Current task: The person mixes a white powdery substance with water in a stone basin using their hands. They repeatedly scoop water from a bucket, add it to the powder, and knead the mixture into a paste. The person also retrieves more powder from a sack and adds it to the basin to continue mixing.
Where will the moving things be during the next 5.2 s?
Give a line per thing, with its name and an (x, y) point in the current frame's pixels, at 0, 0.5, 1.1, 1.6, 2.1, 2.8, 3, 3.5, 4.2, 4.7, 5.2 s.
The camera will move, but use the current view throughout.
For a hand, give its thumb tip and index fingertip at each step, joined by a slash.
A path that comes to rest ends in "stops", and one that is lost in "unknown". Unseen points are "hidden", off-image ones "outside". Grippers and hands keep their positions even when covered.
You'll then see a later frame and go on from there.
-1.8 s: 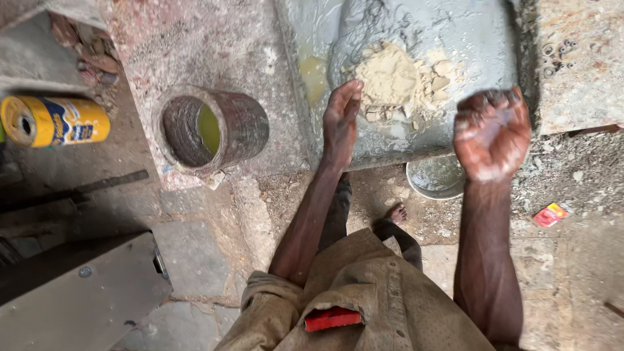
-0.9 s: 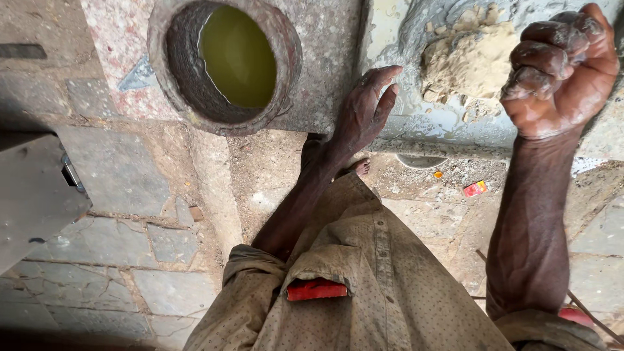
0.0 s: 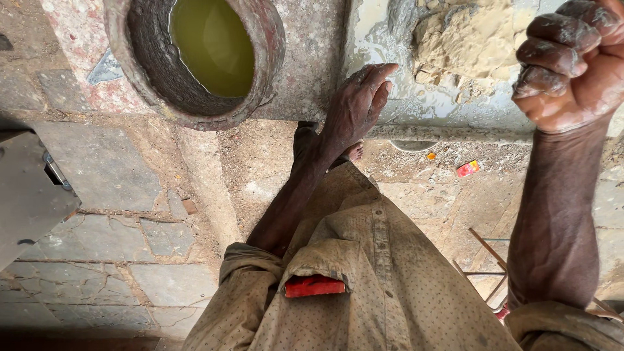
left hand: (386, 85)/(392, 65) (383, 93)/(395, 69) (386, 93)/(393, 66) (392, 90)/(395, 66) (392, 88)/(396, 66) (392, 89)/(396, 68) (387, 86)/(394, 68) (406, 93)/(405, 81) (465, 129)/(447, 112) (453, 155)/(447, 137) (450, 88)/(446, 71)
right hand: (600, 17)/(614, 53) outside/(601, 28) outside/(580, 12) outside/(556, 16) (503, 18)/(487, 19) (531, 18)/(511, 19) (540, 43)/(526, 42) (482, 166)/(469, 160) (439, 133)/(438, 129) (478, 135)/(476, 138) (616, 135)/(610, 153)

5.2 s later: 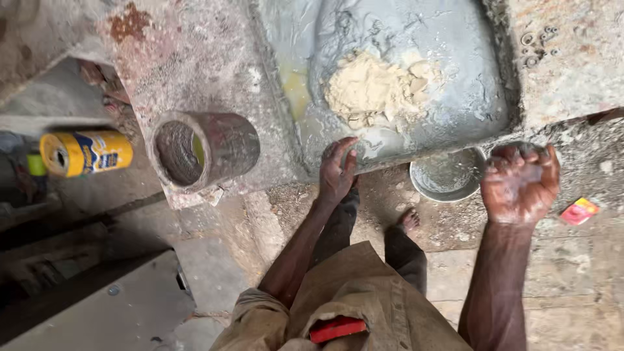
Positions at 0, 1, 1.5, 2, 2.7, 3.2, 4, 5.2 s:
beige lump of powder paste: (364, 90) (364, 90) (364, 90) (348, 117) (353, 109) (358, 114) (355, 109) (322, 104)
left hand: (353, 150)/(354, 139) (292, 142)/(289, 128) (298, 143)/(294, 128) (298, 141)/(294, 127) (294, 139)/(293, 127) (298, 140)/(295, 128) stops
right hand: (547, 147)/(540, 166) (326, 75)/(321, 86) (382, 114)/(405, 84) (356, 128)/(389, 111) (371, 123)/(390, 107) (375, 155)/(380, 126) (373, 118)/(386, 105) (398, 71)/(407, 75)

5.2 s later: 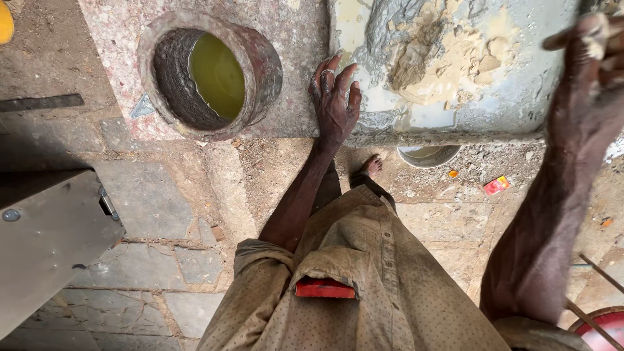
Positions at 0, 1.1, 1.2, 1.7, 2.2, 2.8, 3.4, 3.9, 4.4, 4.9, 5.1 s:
left hand: (354, 84)/(354, 65) (344, 67)/(323, 54) (347, 66)/(328, 55) (360, 66)/(342, 44) (379, 64)/(370, 38) (338, 100)/(336, 78) (341, 98)/(339, 75) (346, 100)/(344, 79) stops
right hand: (581, 39)/(558, 41) (434, 152)/(431, 147) (433, 146)/(430, 141) (490, 158)/(488, 155) (556, 111)/(546, 125) (507, 40)/(496, 48) (524, 23)/(520, 31) (537, 37)/(531, 47) (536, 58)/(531, 71) (545, 45)/(540, 63) (546, 36)/(543, 57)

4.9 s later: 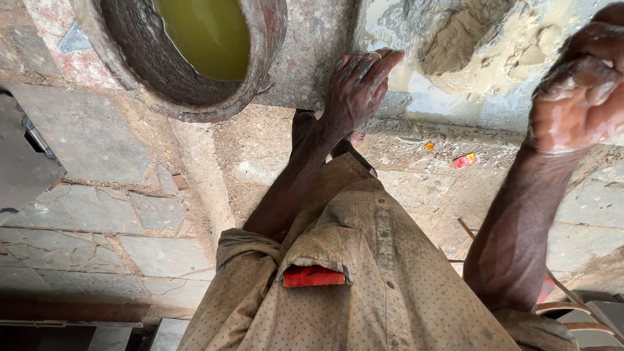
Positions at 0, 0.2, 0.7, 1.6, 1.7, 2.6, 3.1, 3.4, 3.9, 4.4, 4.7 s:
left hand: (384, 76)/(397, 52) (385, 75)/(398, 53) (384, 76)/(398, 52) (387, 78)/(398, 56) (387, 79)/(399, 57) (385, 75)/(396, 51) (383, 68)/(396, 45) (390, 85)/(399, 61) (329, 167)/(326, 150) (250, 196)/(243, 186) (217, 264)/(215, 233)
right hand: outside outside (615, 46)/(610, 82) outside outside (607, 35)/(577, 46) outside outside outside (499, 64)/(482, 72) (304, 141)/(289, 157)

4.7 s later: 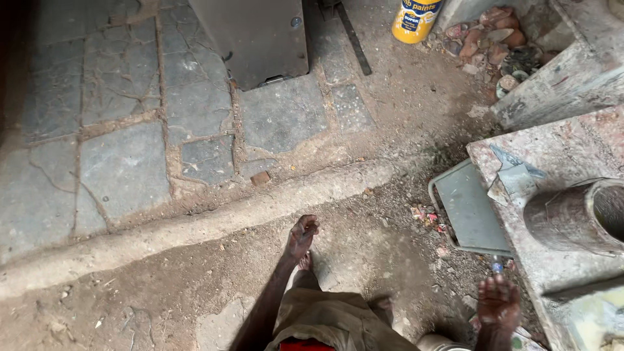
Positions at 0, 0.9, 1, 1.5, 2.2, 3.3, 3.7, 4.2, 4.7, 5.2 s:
white woven sack: hidden hidden hidden hidden hidden (320, 76) (320, 75) (330, 59) (334, 52) (330, 48)
left hand: (290, 227)/(315, 214) (233, 113)/(257, 110) (256, 100)/(262, 100) (308, 47)/(309, 47) (315, 42)/(315, 39) (322, 78)/(325, 74) (333, 82)/(335, 82) (322, 91)/(327, 94) (326, 91)/(328, 90) (331, 83)/(336, 74)
right hand: (516, 281)/(505, 276) (383, 163)/(377, 164) (396, 150)/(390, 148) (410, 134)/(405, 133) (362, 100)/(360, 96) (344, 98)/(343, 99) (339, 101)/(339, 100) (333, 99)/(334, 95) (339, 93)/(341, 89) (328, 94)/(328, 97)

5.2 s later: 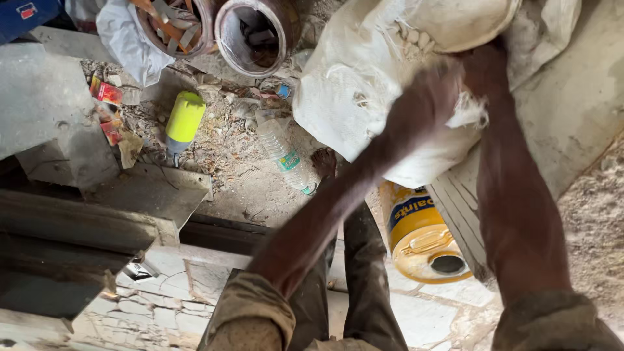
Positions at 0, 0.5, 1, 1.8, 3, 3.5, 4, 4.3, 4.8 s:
white woven sack: (375, 93) (385, 77) (413, 74) stops
handful of white powder chunks: hidden hidden hidden (466, 53) (516, 55) (519, 114) (479, 170) (449, 192) (424, 214)
left hand: (457, 95)/(448, 60) (442, 140)/(445, 136) (448, 76)/(440, 77) (453, 49)/(447, 38) (499, 29)/(532, 3) (522, 76)/(547, 91) (459, 168)/(511, 155) (461, 202)/(479, 190) (442, 199)/(459, 194)
right hand: (461, 47)/(465, 50) (447, 44)/(451, 33) (469, 46)/(466, 46) (480, 56)/(464, 46) (541, 64)/(550, 27) (528, 149)/(552, 114) (469, 187)/(493, 162) (441, 203)/(462, 181) (424, 235)/(442, 216)

